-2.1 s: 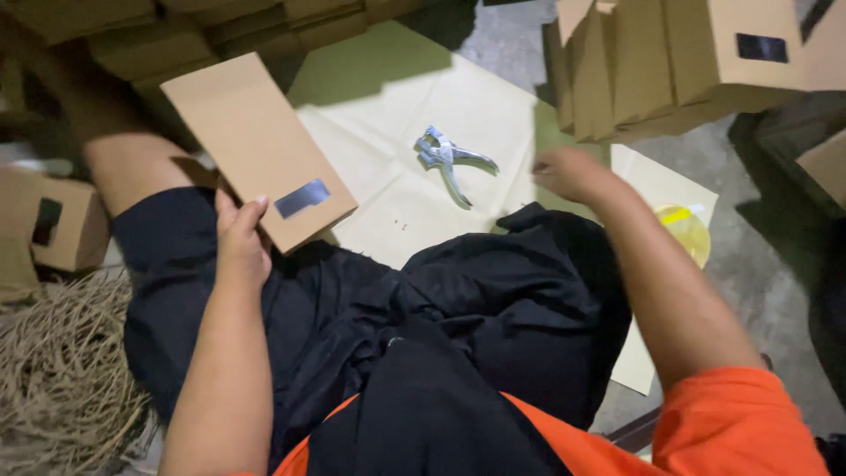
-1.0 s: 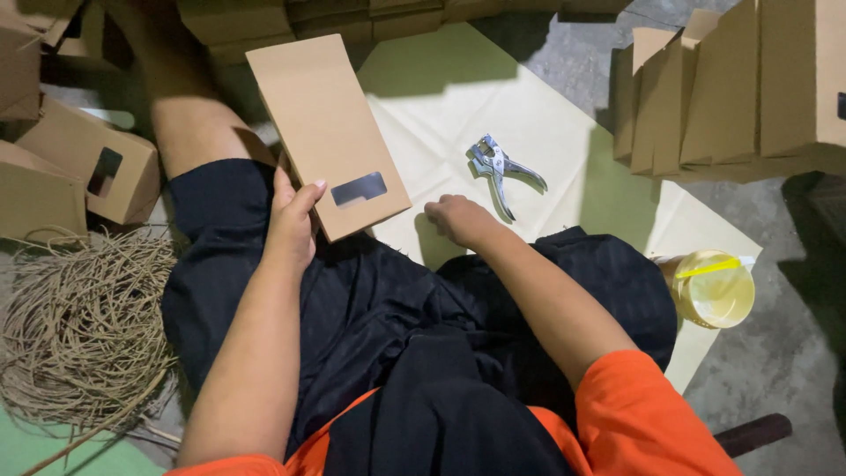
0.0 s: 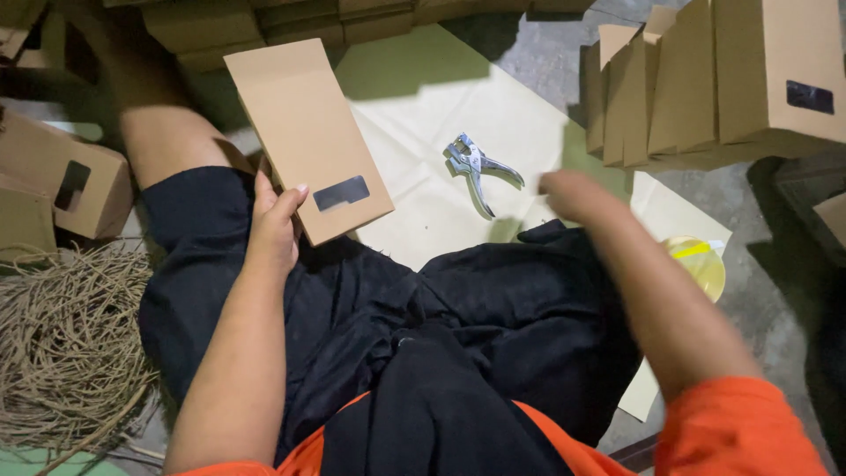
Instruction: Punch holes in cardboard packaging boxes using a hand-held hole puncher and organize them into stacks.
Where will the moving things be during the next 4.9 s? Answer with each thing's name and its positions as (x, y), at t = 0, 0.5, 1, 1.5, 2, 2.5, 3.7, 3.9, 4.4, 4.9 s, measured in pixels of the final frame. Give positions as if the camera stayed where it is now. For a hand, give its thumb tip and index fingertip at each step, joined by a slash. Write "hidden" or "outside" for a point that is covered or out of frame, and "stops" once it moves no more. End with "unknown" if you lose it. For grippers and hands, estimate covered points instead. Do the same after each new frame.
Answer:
brown cardboard box with window: (309, 141) (315, 142) (325, 149) (417, 154) (411, 167) (423, 189) (448, 162) (407, 184) (429, 209) (424, 213)
left hand: (302, 185)/(266, 152) (307, 187)/(268, 156) (300, 181)/(310, 169) (370, 167)/(399, 172) (396, 202)/(357, 149) (390, 203)/(359, 160) (415, 210)/(389, 164) (400, 220)/(404, 177) (422, 235)/(426, 221) (415, 232)/(438, 223)
right hand: (552, 197)/(546, 194) (431, 229)/(433, 223) (609, 201)/(603, 193) (535, 139)/(532, 104) (496, 162)/(478, 152) (467, 195)/(471, 152) (504, 180)/(533, 128) (529, 195)/(576, 161) (472, 230)/(492, 216) (475, 233)/(475, 218)

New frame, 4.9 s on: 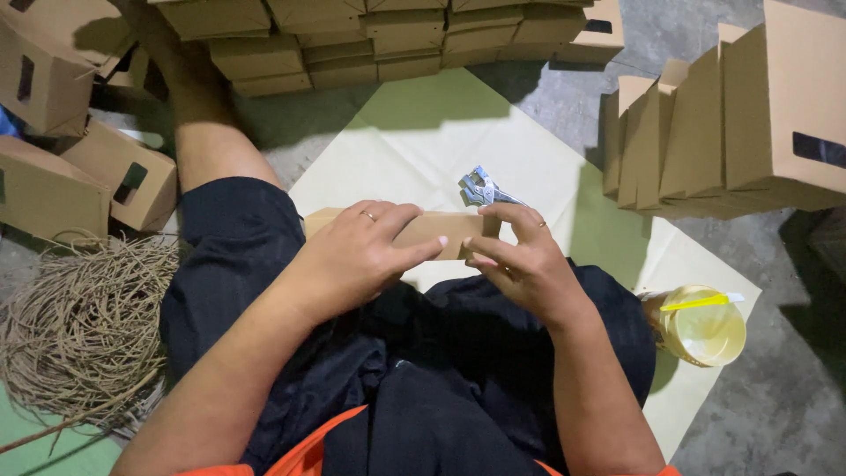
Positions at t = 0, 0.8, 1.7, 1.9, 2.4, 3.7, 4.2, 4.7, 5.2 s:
brown cardboard box with window: (423, 234) (422, 241) (414, 251) (451, 264) (458, 268) (451, 265) (445, 260) (433, 206) (434, 206)
left hand: (412, 250)/(433, 244) (414, 267)/(429, 246) (452, 264)/(453, 226) (461, 265)/(460, 237) (461, 255)/(458, 249) (451, 256)/(452, 241) (449, 253)/(446, 245) (386, 195)/(393, 191) (392, 199)/(398, 195)
right hand: (470, 258)/(471, 244) (467, 248)/(467, 243) (471, 250)/(467, 241) (492, 252)/(497, 220) (486, 248)/(487, 233) (483, 245)/(480, 236) (487, 240)/(485, 233) (567, 197)/(580, 163) (459, 242)/(498, 203)

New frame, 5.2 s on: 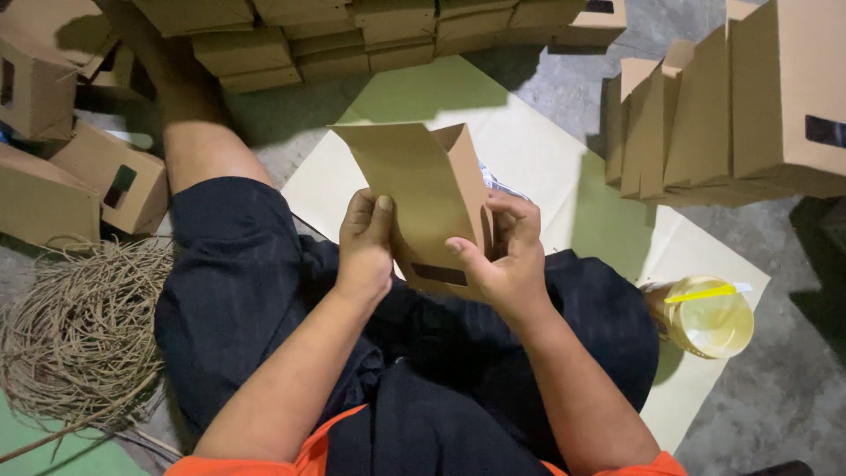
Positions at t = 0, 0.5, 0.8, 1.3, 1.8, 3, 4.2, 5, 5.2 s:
brown cardboard box with window: (426, 205) (420, 209) (452, 199) (450, 245) (453, 261) (432, 257) (446, 253) (468, 214) (437, 195)
left hand: (383, 197)/(390, 193) (381, 200)/(388, 201) (370, 206)/(312, 169) (434, 246)/(416, 236) (432, 240)/(420, 242) (418, 210)/(425, 189) (404, 215)/(403, 240) (430, 220)/(378, 164) (470, 262)/(463, 213)
right hand: (452, 243)/(491, 202) (446, 244)/(465, 222) (471, 229)/(480, 215) (452, 246)/(454, 242) (462, 245)/(444, 233) (457, 234)/(447, 224) (493, 205)/(487, 207) (520, 199)/(518, 202) (452, 248)/(430, 228)

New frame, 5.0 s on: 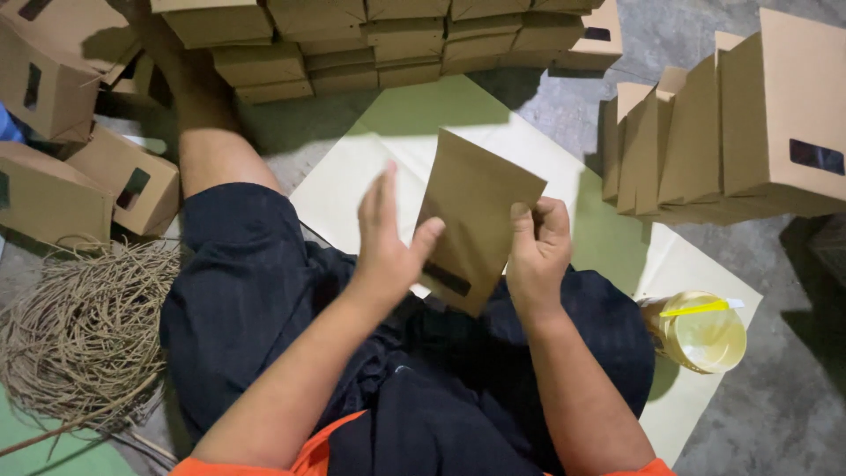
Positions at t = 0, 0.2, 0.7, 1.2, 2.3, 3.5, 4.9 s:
brown cardboard box with window: (473, 219) (445, 199) (451, 262) (444, 270) (478, 293) (477, 287) (462, 120)
left hand: (437, 224)/(389, 169) (475, 263)/(468, 219) (424, 231)/(436, 242) (412, 234)/(421, 256) (445, 250)/(462, 230) (452, 259)/(464, 240) (396, 218)/(390, 207)
right hand: (522, 207)/(521, 209) (458, 250)/(438, 230) (502, 230)/(493, 220) (481, 244)/(473, 229) (511, 237)/(500, 225) (506, 238)/(500, 216) (506, 223)/(497, 229)

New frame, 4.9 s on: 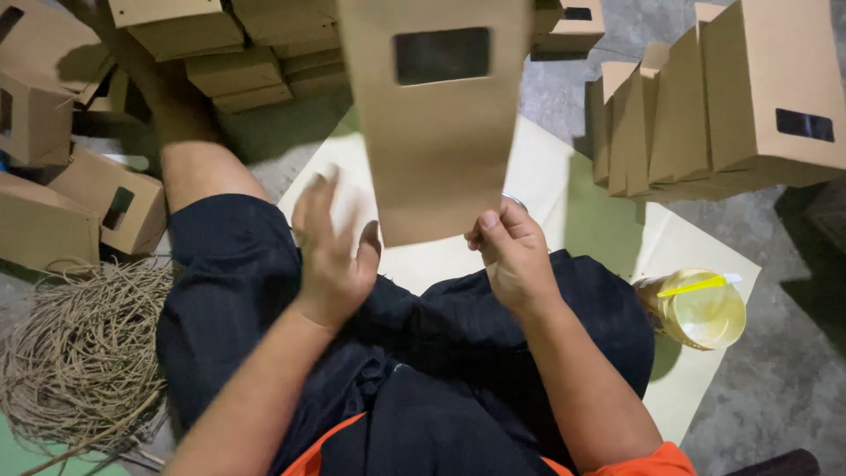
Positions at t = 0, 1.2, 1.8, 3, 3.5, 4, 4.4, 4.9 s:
brown cardboard box with window: (436, 112) (282, 124) (297, 92) (343, 122) (342, 120) (335, 124) (362, 124) (356, 110)
metal hand-held hole puncher: (513, 202) (484, 201) (434, 225) (439, 240) (440, 242) (435, 242) (438, 240) (432, 231)
left hand: (375, 217)/(365, 207) (352, 195)/(344, 189) (378, 170)/(363, 159) (424, 207)/(402, 189) (421, 206)/(397, 185) (420, 206)/(388, 183) (429, 197)/(407, 195) (409, 187)/(387, 182)
right hand: (488, 213)/(480, 220) (487, 233)/(492, 223) (432, 283)/(416, 247) (430, 285)/(418, 257) (429, 285)/(420, 261) (424, 276)/(444, 244) (420, 256)/(421, 247) (417, 269)/(423, 225)

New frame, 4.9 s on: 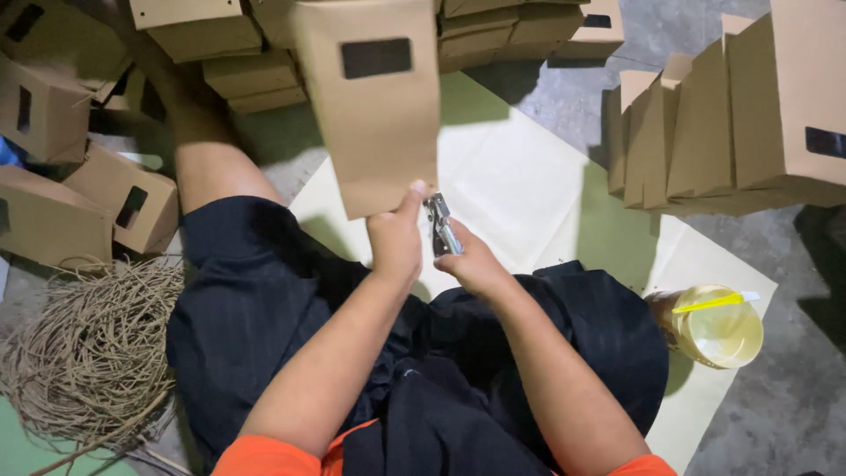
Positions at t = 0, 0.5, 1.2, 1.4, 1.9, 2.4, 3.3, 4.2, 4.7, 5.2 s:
brown cardboard box with window: (374, 106) (302, 114) (353, 115) (374, 120) (419, 112) (484, 116) (449, 121) (349, 112) (356, 106) (387, 110)
metal hand-held hole puncher: (443, 227) (613, 224) (514, 212) (457, 214) (468, 238) hidden hidden (458, 218) (427, 237) (432, 236)
left hand: (423, 183)/(401, 178) (373, 181)/(352, 171) (412, 186)/(401, 184) (422, 195)/(411, 188) (456, 202)/(441, 186) (451, 210)/(445, 204) (438, 220)/(436, 211) (374, 199)/(363, 184) (375, 189)/(366, 174) (396, 198)/(390, 183)
right hand: (427, 264)/(434, 222) (645, 247)/(649, 235) (520, 234)/(534, 215) (460, 232)/(471, 208) (465, 204)/(461, 203) (469, 222)/(467, 224) (452, 225)/(453, 221) (467, 241)/(472, 231) (438, 281)/(421, 260) (439, 275)/(424, 256)

